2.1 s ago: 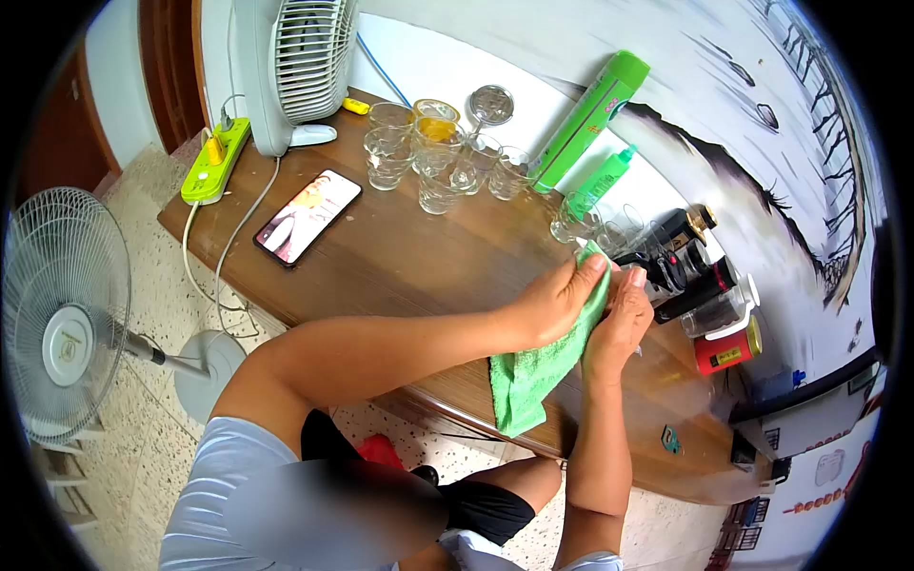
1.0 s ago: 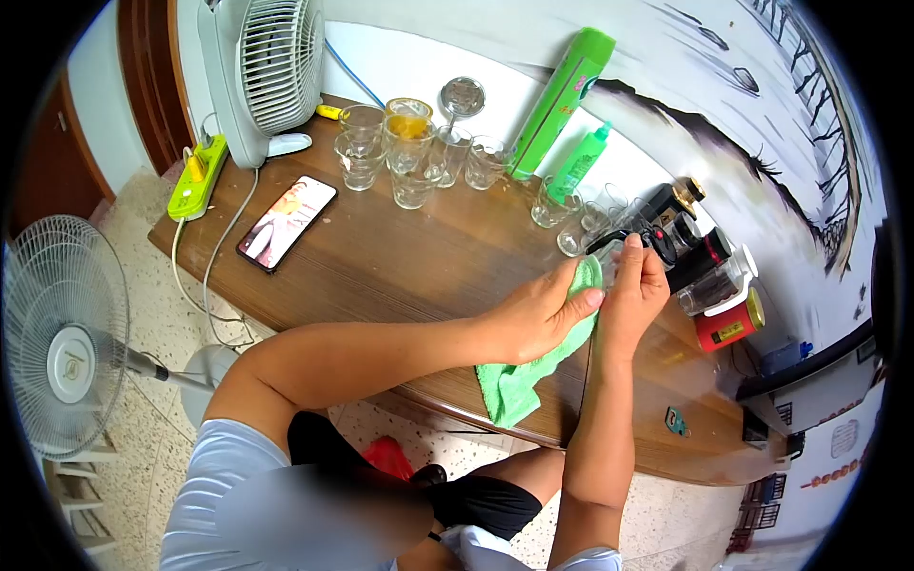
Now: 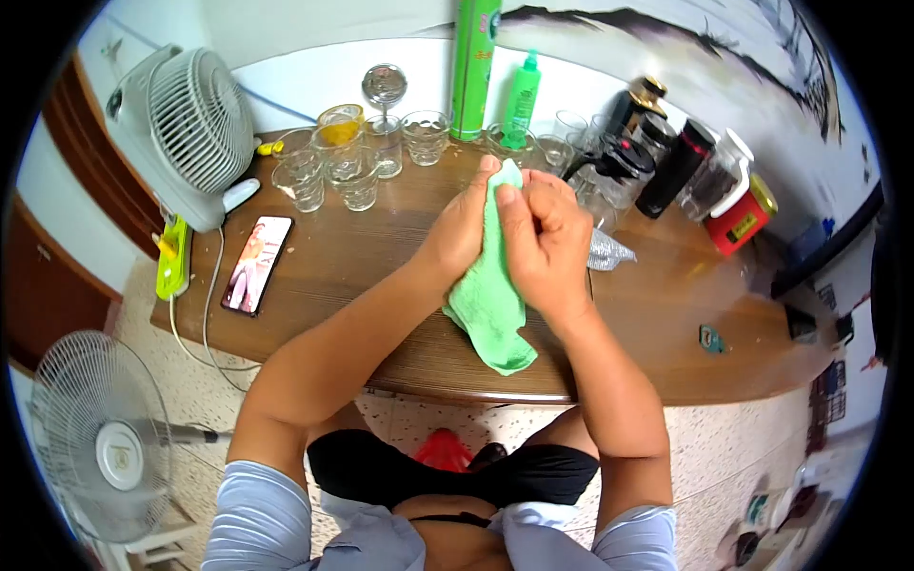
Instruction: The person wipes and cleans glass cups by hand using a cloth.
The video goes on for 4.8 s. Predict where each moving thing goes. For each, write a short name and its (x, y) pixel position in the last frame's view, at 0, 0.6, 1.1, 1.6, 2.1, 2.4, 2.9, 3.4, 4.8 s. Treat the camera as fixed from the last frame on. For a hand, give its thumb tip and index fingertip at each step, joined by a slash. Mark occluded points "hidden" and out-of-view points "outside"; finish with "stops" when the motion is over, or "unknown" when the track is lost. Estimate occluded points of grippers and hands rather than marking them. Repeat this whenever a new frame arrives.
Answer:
green cleaning cloth: (491, 285) (539, 302) (526, 310) (511, 305) (549, 291) (550, 296) (531, 293) (532, 291) (516, 218)
tall clear drinking glass: (514, 193) (577, 195) (578, 192) (579, 189) (580, 185) (586, 192) (531, 176) (489, 220) (436, 172)
left hand: (488, 161)/(530, 185) (549, 225)/(558, 241) (518, 173)/(547, 201) (493, 160)/(538, 190) (553, 234)/(556, 229) (572, 247)/(563, 219) (535, 230)/(517, 158) (505, 150)/(536, 171) (414, 91)/(450, 137)
right hand: (506, 188)/(527, 227) (595, 158)/(587, 193) (544, 181)/(550, 223) (535, 193)/(538, 225) (598, 162)/(589, 201) (592, 158)/(580, 200) (511, 190)/(543, 150) (532, 175)/(531, 147) (453, 238)/(470, 199)

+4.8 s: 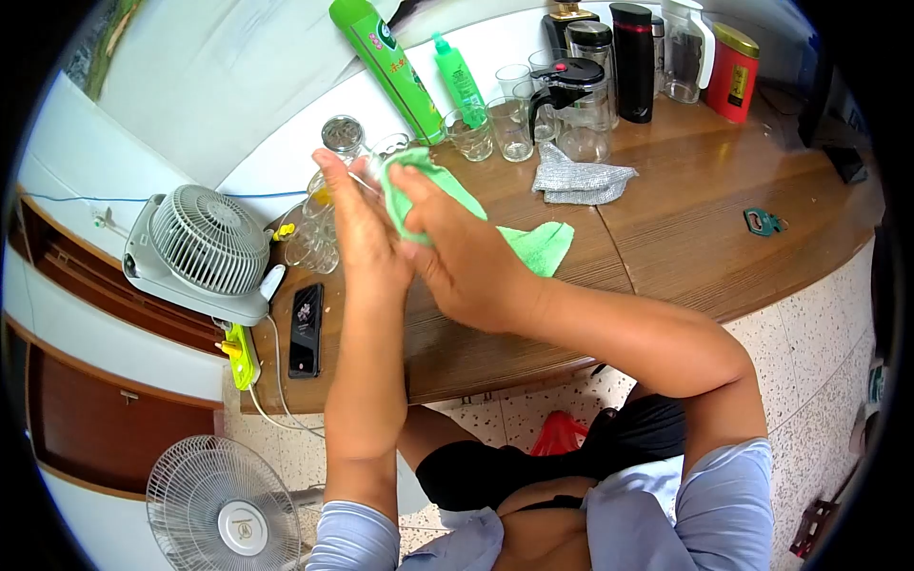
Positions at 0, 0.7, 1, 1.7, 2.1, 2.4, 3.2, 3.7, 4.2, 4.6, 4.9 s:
green cleaning cloth: (457, 203) (439, 213) (514, 246) (526, 251) (490, 274) (496, 291) (489, 282) (503, 299) (501, 294) (509, 308) (513, 270)
tall clear drinking glass: (377, 200) (403, 197) (382, 196) (391, 203) (444, 213) (404, 201) (421, 206) (429, 230) (426, 211) (444, 214) (460, 216)
left hand: (313, 152)/(377, 163) (348, 159)/(410, 146) (331, 161)/(388, 161) (338, 164)/(393, 168) (409, 162)/(459, 152) (353, 168)/(406, 167) (370, 165)/(431, 146) (386, 160)/(432, 140) (375, 155)/(428, 137) (385, 168)/(433, 151) (415, 159)/(491, 157)
right hand: (408, 250)/(405, 210) (412, 225)/(407, 162) (411, 253)/(405, 184) (413, 240)/(418, 173) (437, 169)/(432, 129) (418, 201)/(413, 162) (440, 165)/(414, 165) (421, 196)/(411, 139) (432, 190)/(434, 133) (418, 207)/(401, 149) (471, 132)/(458, 106)

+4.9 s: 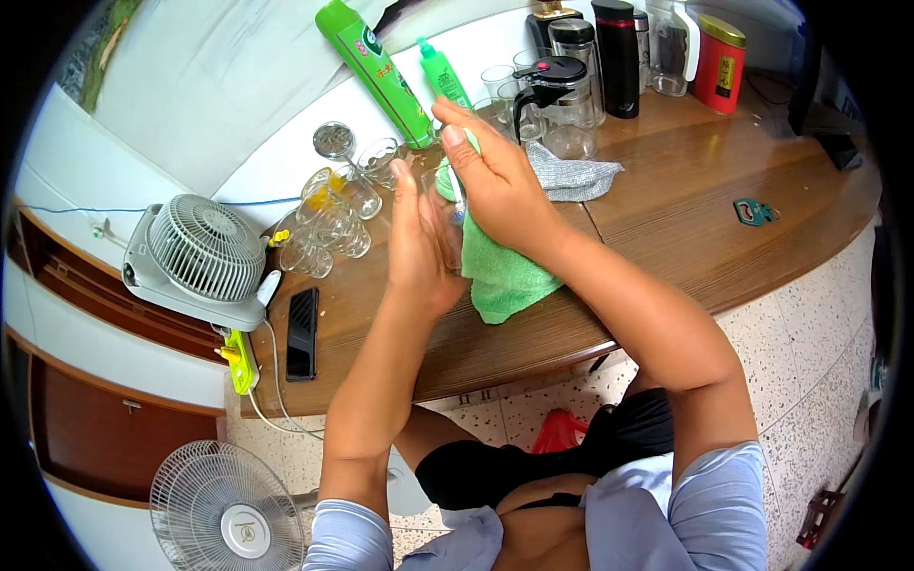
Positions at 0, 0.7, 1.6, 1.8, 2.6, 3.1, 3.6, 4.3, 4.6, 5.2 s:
green cleaning cloth: (497, 268) (480, 291) (420, 310) (447, 279) (416, 279) (413, 281) (413, 277) (391, 313) (390, 290) (397, 299)
tall clear drinking glass: (444, 217) (430, 238) (405, 220) (414, 208) (378, 227) (349, 212) (381, 225) (370, 229) (366, 231) (348, 217)
left hand: (398, 163)/(474, 158) (390, 166)/(447, 155) (366, 170)/(417, 148) (366, 168)/(425, 148) (319, 175)/(378, 131) (288, 182)/(349, 139) (321, 172)/(384, 133) (305, 186)/(344, 149) (295, 179)/(353, 133) (291, 182)/(345, 142)
right hand: (450, 135)/(439, 110) (408, 189)/(399, 141) (356, 206)/(340, 160) (356, 149)/(350, 127) (329, 197)/(310, 159) (333, 215)/(309, 156) (331, 185)/(314, 144) (324, 256)/(288, 216) (322, 210)/(299, 163) (326, 223)/(304, 171)

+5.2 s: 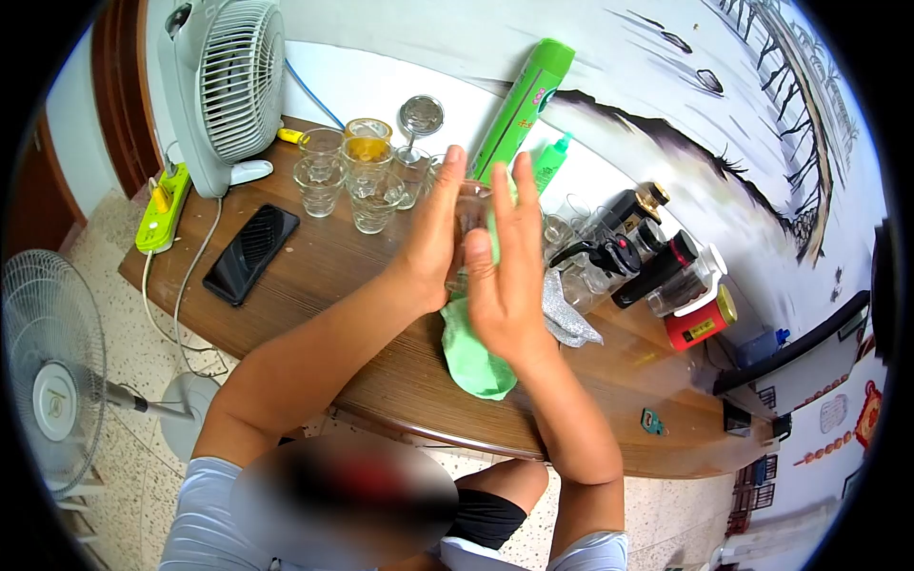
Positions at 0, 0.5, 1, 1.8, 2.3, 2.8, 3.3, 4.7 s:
green cleaning cloth: (474, 345) (465, 343) (493, 338) (473, 341) (483, 336) (449, 330) (490, 347) (501, 360)
tall clear drinking glass: (470, 236) (479, 252) (503, 262) (489, 251) (490, 249) (464, 214) (489, 260) (484, 262)
left hand: (452, 151)/(506, 170) (474, 170)/(512, 193) (497, 193)/(526, 238) (486, 179)/(485, 212) (484, 184)/(477, 209) (436, 148)/(449, 185) (494, 189)/(508, 218) (505, 198)/(514, 214)
right hand: (473, 232)/(488, 168) (501, 220)/(503, 164) (548, 196)/(521, 192) (512, 225)/(515, 199) (518, 225)/(508, 221) (464, 253)/(484, 216) (504, 247)/(524, 199) (526, 245)/(538, 206)

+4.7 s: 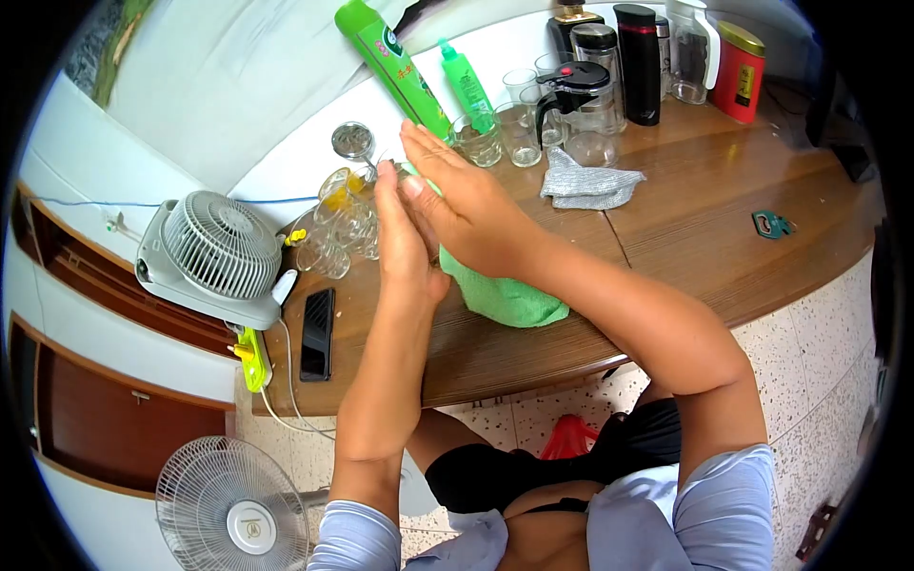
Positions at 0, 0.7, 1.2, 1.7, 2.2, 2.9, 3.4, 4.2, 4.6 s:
green cleaning cloth: (497, 290) (501, 292) (500, 239) (507, 273) (506, 236) (508, 296) (509, 286) (515, 286) (513, 295)
tall clear drinking glass: (417, 221) (419, 217) (386, 211) (440, 215) (432, 213) (420, 210) (437, 223) (440, 223) (423, 212)
left hand: (378, 165)/(426, 155) (379, 164)/(416, 149) (335, 175)/(392, 162) (407, 160)/(474, 156) (355, 177)/(391, 157) (383, 169)/(430, 152) (401, 166)/(437, 152) (409, 163)/(446, 150) (384, 169)/(420, 153)
right hand: (413, 184)/(407, 141) (415, 178)/(394, 141) (403, 233)/(382, 194) (440, 135)/(420, 132) (402, 235)/(369, 183) (421, 185)/(404, 136) (421, 167)/(407, 123) (428, 162)/(408, 115) (423, 183)/(416, 131)

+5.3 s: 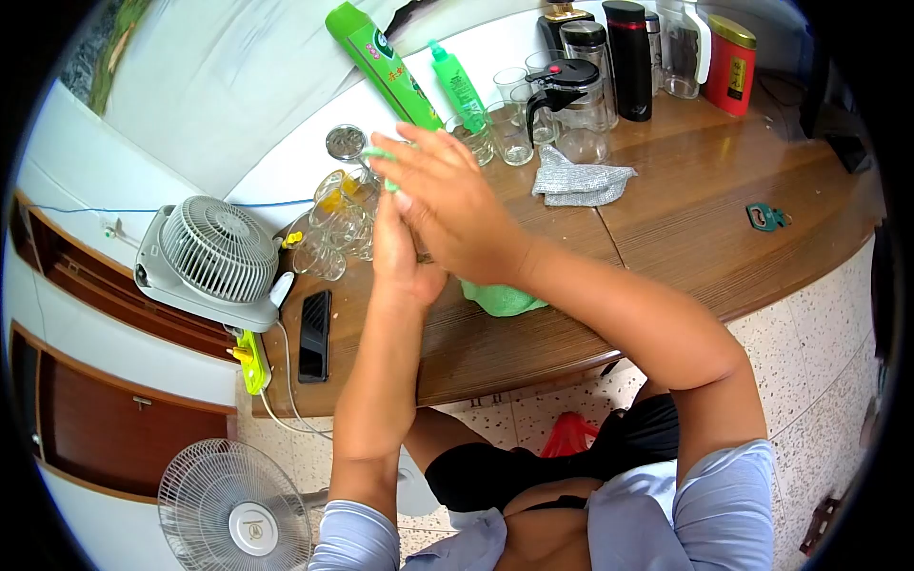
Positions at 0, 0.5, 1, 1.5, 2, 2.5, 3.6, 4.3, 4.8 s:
green cleaning cloth: (497, 294) (483, 290) (461, 211) (486, 264) (476, 217) (485, 286) (466, 295) (451, 199) (486, 272)
tall clear drinking glass: (418, 236) (417, 222) (424, 207) (430, 192) (424, 205) (417, 218) (410, 238) (416, 224) (421, 214)
left hand: (384, 177)/(414, 164) (369, 165)/(423, 154) (336, 188)/(381, 171) (407, 162)/(466, 158) (343, 169)/(384, 168) (379, 171)/(411, 150) (357, 171)/(399, 148) (317, 179)/(368, 166) (372, 165)/(431, 152)
right hand: (405, 197)/(377, 166) (419, 178)/(403, 145) (391, 260)/(360, 225) (440, 135)/(424, 126) (401, 233)/(374, 189) (414, 171)/(398, 134) (396, 214)/(376, 173) (393, 247)/(361, 208) (420, 161)/(404, 131)

